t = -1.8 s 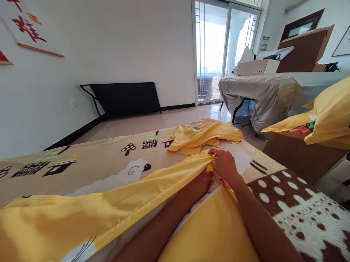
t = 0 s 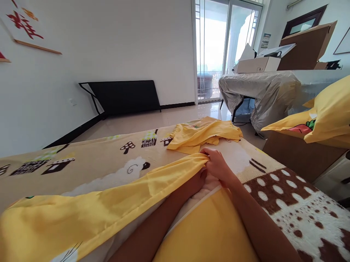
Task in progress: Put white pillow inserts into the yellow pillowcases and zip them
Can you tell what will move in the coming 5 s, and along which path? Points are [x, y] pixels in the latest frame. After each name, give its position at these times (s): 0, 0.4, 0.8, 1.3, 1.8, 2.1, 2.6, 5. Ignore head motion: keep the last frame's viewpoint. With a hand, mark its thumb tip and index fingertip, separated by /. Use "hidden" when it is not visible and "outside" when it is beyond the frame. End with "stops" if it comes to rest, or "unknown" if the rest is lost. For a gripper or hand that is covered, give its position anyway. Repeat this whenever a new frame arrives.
yellow pillowcase with carrot print: [142, 204] [142, 205] [135, 208] stops
white pillow insert: [147, 216] [144, 219] [138, 225] [140, 224] [138, 226] [137, 227] [136, 226] hidden
left hand: [207, 169]/[207, 159] [208, 168]/[208, 159] [207, 170]/[208, 160] [208, 168]/[207, 158] [211, 175]/[212, 168] [211, 174]/[213, 165] [206, 170]/[207, 159] unknown
right hand: [209, 164]/[200, 160] [212, 162]/[203, 158] [212, 160]/[205, 158] [211, 163]/[208, 165] [211, 163]/[208, 165] [211, 163]/[209, 165] [210, 162]/[206, 165] [205, 164]/[203, 167]

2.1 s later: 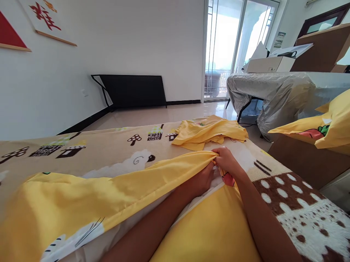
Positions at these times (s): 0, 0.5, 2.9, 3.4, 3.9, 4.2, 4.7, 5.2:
white pillow insert: [142, 213] [142, 212] hidden hidden hidden [139, 216] [140, 215] [134, 222]
left hand: [215, 170]/[218, 162] [210, 167]/[211, 156] unknown
right hand: [216, 160]/[213, 162] [214, 159]/[210, 162] [210, 161]/[208, 163] [209, 160]/[206, 160] [208, 163]/[211, 164] [210, 161]/[210, 163] [205, 164]/[202, 156] [217, 146]/[215, 143]

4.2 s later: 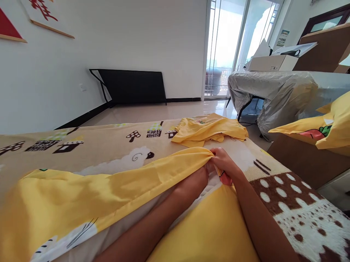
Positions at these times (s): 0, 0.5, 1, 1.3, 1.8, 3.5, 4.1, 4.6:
yellow pillowcase with carrot print: [137, 192] [138, 193] [140, 194] [143, 195] [163, 186] hidden hidden hidden
white pillow insert: [137, 213] [138, 213] [132, 220] [127, 228] [147, 221] hidden hidden hidden
left hand: [203, 173]/[208, 164] [204, 166]/[207, 156] [214, 193]/[211, 191] [214, 221]/[206, 223] [184, 175]/[187, 174] unknown
right hand: [210, 159]/[209, 162] [205, 162]/[201, 154] [217, 145]/[215, 142] [223, 142]/[229, 140] [228, 133]/[224, 135] unknown

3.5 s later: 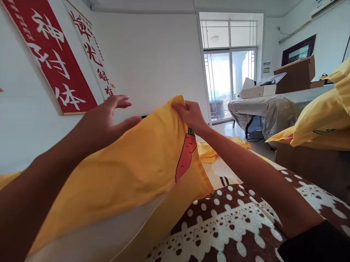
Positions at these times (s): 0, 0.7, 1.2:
yellow pillowcase with carrot print: [129, 178] [147, 180] [136, 155]
white pillow insert: [109, 233] [133, 223] [132, 203]
left hand: [136, 120]/[126, 98] [182, 110]/[170, 116] [176, 91]/[158, 95]
right hand: [172, 103]/[181, 113] [195, 186]/[193, 184] [195, 190]/[194, 193]

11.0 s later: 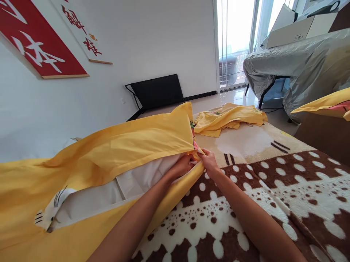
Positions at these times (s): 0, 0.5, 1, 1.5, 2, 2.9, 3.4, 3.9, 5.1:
white pillow insert: [115, 193] [116, 191] [122, 188] [124, 182] [125, 181] [128, 178] stops
left hand: [196, 163]/[196, 162] [195, 161]/[196, 165] [198, 166]/[199, 169] [198, 162]/[199, 160] [198, 160]/[196, 161] [200, 164]/[203, 163] [199, 160]/[203, 161] [202, 161]/[200, 164] [204, 167]/[203, 168]
right hand: [196, 152]/[195, 152] [197, 153]/[197, 154] [200, 151]/[201, 153] [198, 160]/[197, 156] [201, 156]/[200, 157] [198, 155]/[198, 154] [197, 155]/[197, 155] [195, 155]/[196, 159] [197, 158]/[196, 159]

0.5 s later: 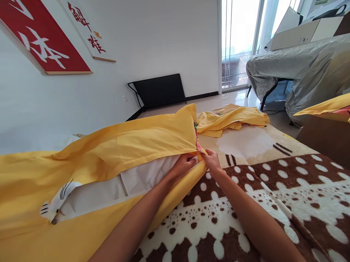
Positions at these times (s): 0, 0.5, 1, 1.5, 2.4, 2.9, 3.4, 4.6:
white pillow insert: [118, 188] [124, 185] [125, 180] [126, 178] [129, 176] stops
left hand: [197, 160]/[197, 164] [199, 166]/[200, 169] [199, 162]/[201, 160] [200, 160]/[197, 161] [202, 163]/[204, 163] [200, 159]/[204, 160] [203, 161]/[201, 163] [205, 167]/[204, 168]
right hand: [199, 152]/[198, 153] [202, 151]/[202, 152] [199, 160]/[198, 155] [202, 156]/[201, 156] [200, 154]/[199, 153] [199, 154]/[198, 154] [197, 155]/[198, 159] [198, 157]/[197, 158]

